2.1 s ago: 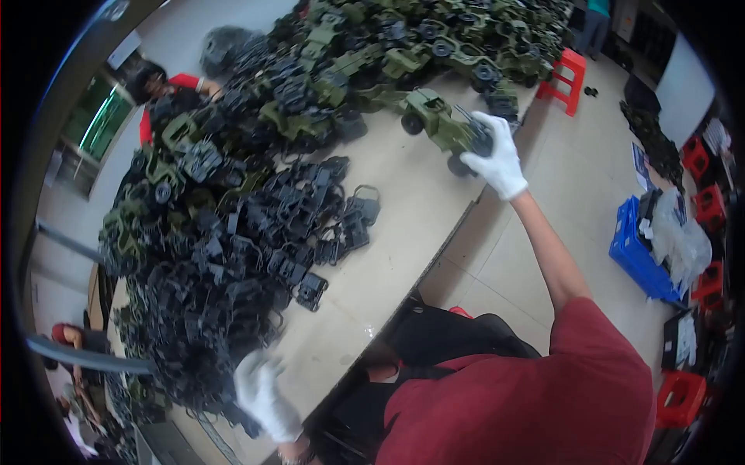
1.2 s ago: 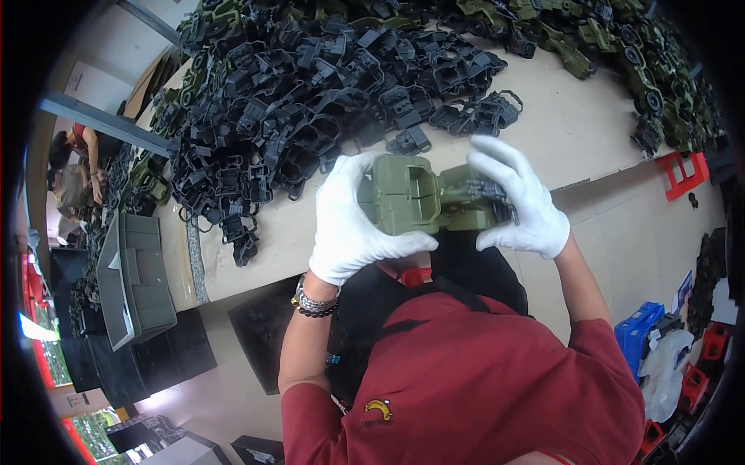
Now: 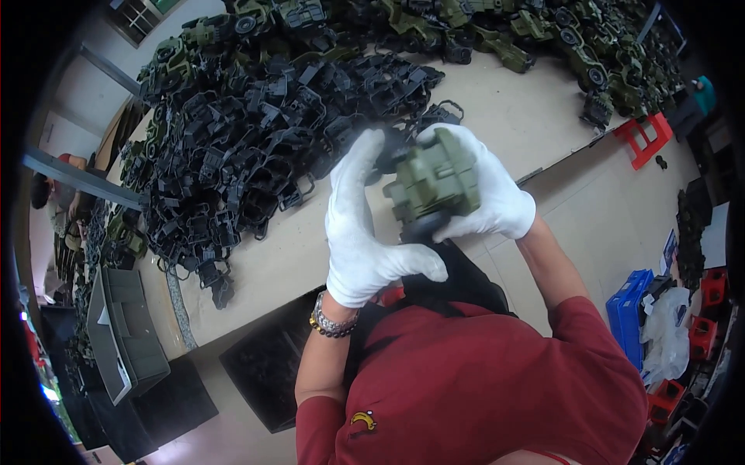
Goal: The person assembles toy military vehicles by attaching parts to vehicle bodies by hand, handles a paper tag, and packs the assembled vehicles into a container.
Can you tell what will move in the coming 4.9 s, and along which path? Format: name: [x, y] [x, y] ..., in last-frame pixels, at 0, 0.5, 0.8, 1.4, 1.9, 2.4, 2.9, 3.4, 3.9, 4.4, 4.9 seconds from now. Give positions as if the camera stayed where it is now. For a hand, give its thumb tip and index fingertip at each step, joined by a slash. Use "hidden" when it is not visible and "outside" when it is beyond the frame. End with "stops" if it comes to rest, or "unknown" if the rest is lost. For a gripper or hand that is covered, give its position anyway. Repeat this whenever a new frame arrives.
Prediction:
green toy military quad bike: [431, 186] [442, 192] [451, 197] [424, 204] [420, 189] [418, 193] [416, 191] [417, 191] [401, 197] [341, 255] [308, 222]
black plastic rack part: [440, 115] [440, 115] [440, 115] [440, 115] [440, 115] [440, 115] [440, 115] [440, 115] [440, 115] [440, 115] [455, 117]
left hand: [453, 258]/[379, 140] [465, 229]/[409, 165] [461, 225]/[419, 172] [437, 227]/[417, 163] [428, 209]/[429, 170] [426, 208]/[430, 179] [422, 201]/[428, 177] [418, 206]/[426, 176] [374, 245]/[365, 244] [304, 273]/[347, 245] [299, 267]/[323, 200]
right hand: [437, 238]/[426, 135] [488, 203]/[417, 138] [490, 202]/[431, 148] [457, 182]/[434, 157] [473, 167]/[457, 167] [455, 170]/[460, 177] [448, 164]/[454, 168] [455, 206]/[451, 172] [437, 213]/[438, 180] [421, 281]/[394, 285] [462, 126]/[451, 104]

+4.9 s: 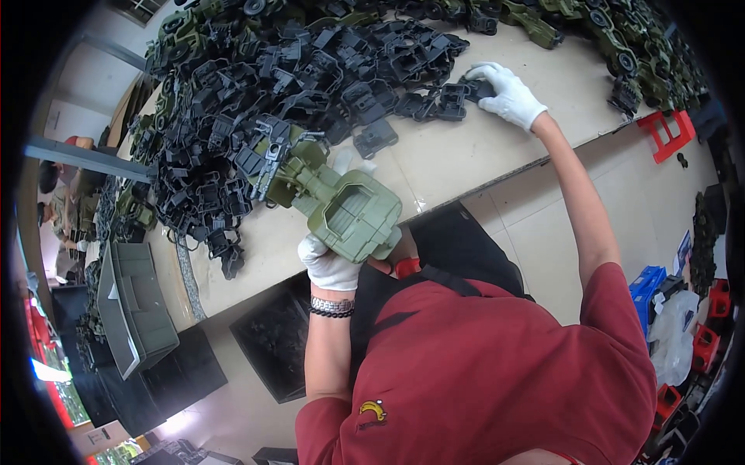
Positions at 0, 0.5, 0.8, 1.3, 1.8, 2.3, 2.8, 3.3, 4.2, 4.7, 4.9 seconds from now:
green toy military quad bike: [320, 192] [328, 184] [330, 182] [330, 193] [327, 185] [324, 202] [130, 222] hidden hidden hidden hidden
green toy military quad bike: hidden hidden hidden hidden hidden outside outside outside [359, 155] [293, 220] [326, 220]
black plastic rack part: [478, 88] [503, 106] [472, 146] [426, 208] [421, 203] hidden hidden hidden hidden hidden hidden
black plastic rack part: [449, 103] [449, 103] [449, 103] [449, 103] [449, 103] [449, 103] [449, 103] [449, 103] [443, 105] [439, 106] [473, 100]
black plastic rack part: hidden hidden hidden [417, 104] [417, 104] [417, 104] [417, 104] [417, 104] [417, 104] [417, 104] [441, 100]
left hand: [309, 240]/[337, 169] [322, 228]/[335, 177] [377, 217]/[341, 180] [413, 227]/[392, 212] [413, 224]/[384, 186] [307, 209]/[345, 163] [98, 246]/[112, 229] [216, 198]/[197, 183] [360, 163]/[355, 112] [266, 226]/[289, 199] [297, 218]/[318, 198]
right hand: [486, 98]/[474, 75] [494, 121]/[504, 82] [463, 174]/[457, 118] [426, 239]/[404, 174] [419, 237]/[404, 170] [355, 273]/[350, 181] [432, 17]/[452, 2] outside [466, 127]/[430, 97] [443, 130]/[441, 91] [463, 105]/[471, 87]

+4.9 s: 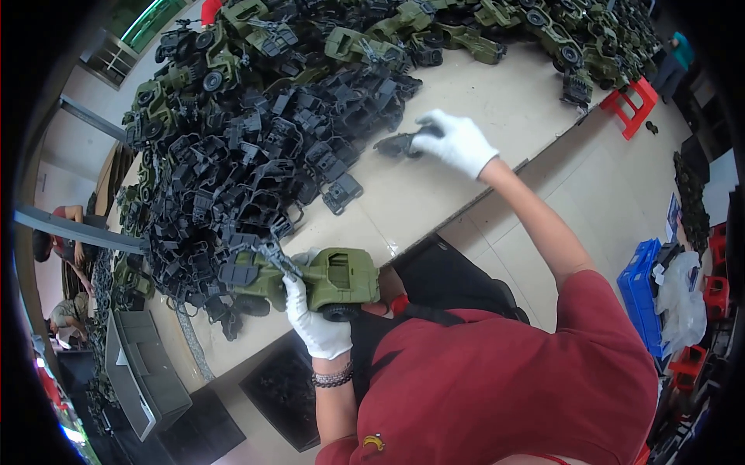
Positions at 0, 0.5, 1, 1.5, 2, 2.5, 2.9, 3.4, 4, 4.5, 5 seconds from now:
green toy military quad bike: [303, 280] [326, 256] [324, 253] [324, 260] [306, 265] [102, 296] hidden hidden hidden hidden hidden
green toy military quad bike: [361, 49] [361, 49] [361, 49] [361, 49] [361, 49] [356, 46] [370, 44] [364, 294] [338, 285] [314, 260] [304, 255]
black plastic rack part: [426, 136] [450, 144] [391, 244] [389, 259] hidden hidden hidden hidden hidden hidden hidden
black plastic rack part: hidden hidden hidden hidden hidden hidden hidden [410, 78] [425, 77] [450, 121] [381, 251]
left hand: [281, 279]/[298, 257] [301, 251]/[319, 226] [341, 251]/[332, 231] [325, 260]/[331, 234] [281, 264]/[314, 222] [79, 330]/[90, 305] [166, 281]/[173, 272] [294, 253]/[392, 251] [313, 291]/[365, 250] [285, 262]/[319, 231] [320, 255]/[311, 230]
right hand: [417, 144]/[423, 124] [454, 165]/[432, 134] [390, 288]/[363, 212] [390, 310]/[359, 212] [335, 293]/[324, 230] [355, 70]/[376, 33] [382, 49]/[394, 42] [404, 255]/[375, 245] [419, 94]/[408, 58] [450, 140]/[450, 113] [391, 276]/[355, 222]

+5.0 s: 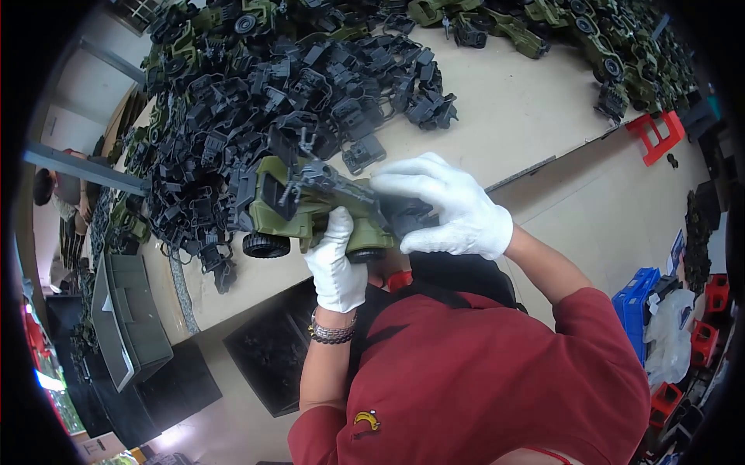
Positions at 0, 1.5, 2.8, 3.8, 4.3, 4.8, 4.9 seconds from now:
green toy military quad bike: [317, 209] [315, 210] [71, 283] hidden hidden hidden hidden
green toy military quad bike: [442, 9] [442, 9] [442, 9] [513, 15] [401, 218] [370, 218] [372, 216]
black plastic rack part: hidden hidden hidden [455, 113] [444, 113] [495, 128] [495, 128]
black plastic rack part: hidden hidden hidden hidden hidden [493, 92] [508, 87]
left hand: [335, 212]/[329, 185] [358, 218]/[327, 194] [58, 302]/[68, 284] [397, 149]/[381, 116] [389, 242]/[414, 205] [363, 230]/[386, 200] [363, 225]/[384, 196]
right hand: [408, 246]/[379, 182] [414, 263]/[390, 211] [449, 32]/[485, 18] [539, 12]/outside [442, 133]/[437, 96] [501, 112]/[514, 100] [506, 120]/[517, 96]

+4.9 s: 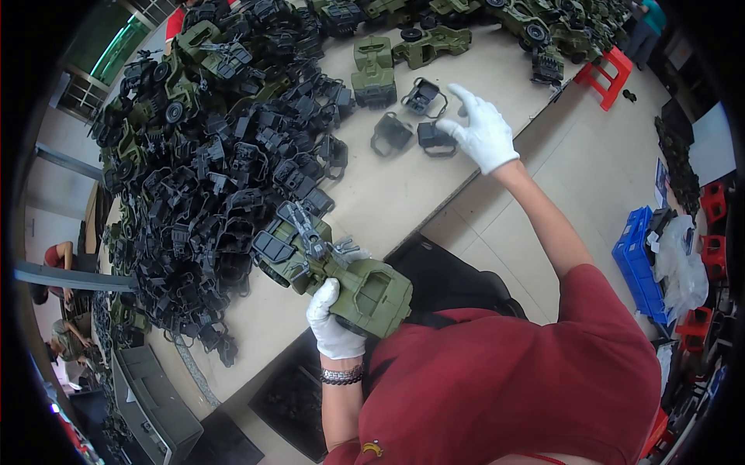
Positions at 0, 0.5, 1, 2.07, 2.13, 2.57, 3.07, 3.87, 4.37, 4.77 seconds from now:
green toy military quad bike: [332, 270] [321, 257] [305, 248] [310, 251] [297, 258] [300, 288] [141, 339] hidden hidden hidden
green toy military quad bike: [374, 72] [374, 72] [374, 72] [374, 72] [374, 72] [374, 72] [374, 72] [383, 53] outside hidden
black plastic rack part: [436, 138] [439, 146] [390, 245] [392, 262] [385, 261] hidden hidden hidden hidden hidden
left hand: [326, 280]/[342, 244] [314, 265]/[323, 235] [323, 250]/[320, 227] [344, 256]/[310, 233] [323, 260]/[299, 233] [285, 281]/[297, 252] [118, 367]/[125, 343] [260, 317]/[237, 312] [264, 317]/[242, 317] [267, 321]/[245, 320]
right hand: [443, 127]/[449, 98] [449, 164]/[433, 126] [393, 277]/[364, 215] [400, 308]/[359, 228] [394, 312]/[350, 224] [334, 342]/[304, 259] [356, 112]/[358, 76] [380, 45]/[389, 34] outside [331, 17]/[342, 12]

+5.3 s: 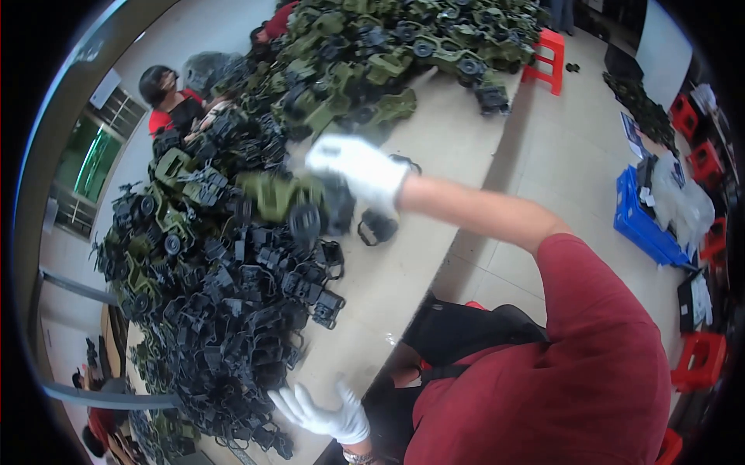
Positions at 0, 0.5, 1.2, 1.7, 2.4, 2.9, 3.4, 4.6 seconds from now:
green toy military quad bike: [297, 200] [373, 367] [367, 393] [358, 384] [332, 357] [331, 359] [336, 365] outside
green toy military quad bike: hidden hidden hidden hidden hidden hidden [288, 127] [311, 87]
black plastic rack part: [405, 167] [405, 167] [398, 169] [432, 177] [399, 327] [398, 343] [377, 348] hidden
left hand: [335, 378]/[290, 387] [383, 373]/[327, 351] [364, 412]/[340, 366] [341, 403]/[335, 354] [343, 357]/[340, 330] [355, 350]/[337, 334] [313, 365]/[335, 321] outside
right hand: [305, 168]/[310, 171] [386, 337]/[385, 350] [401, 185]/[387, 162] [435, 192]/[437, 168] [412, 350]/[374, 313] [413, 355]/[374, 329] [399, 409]/[363, 339] [329, 76]/[315, 83]

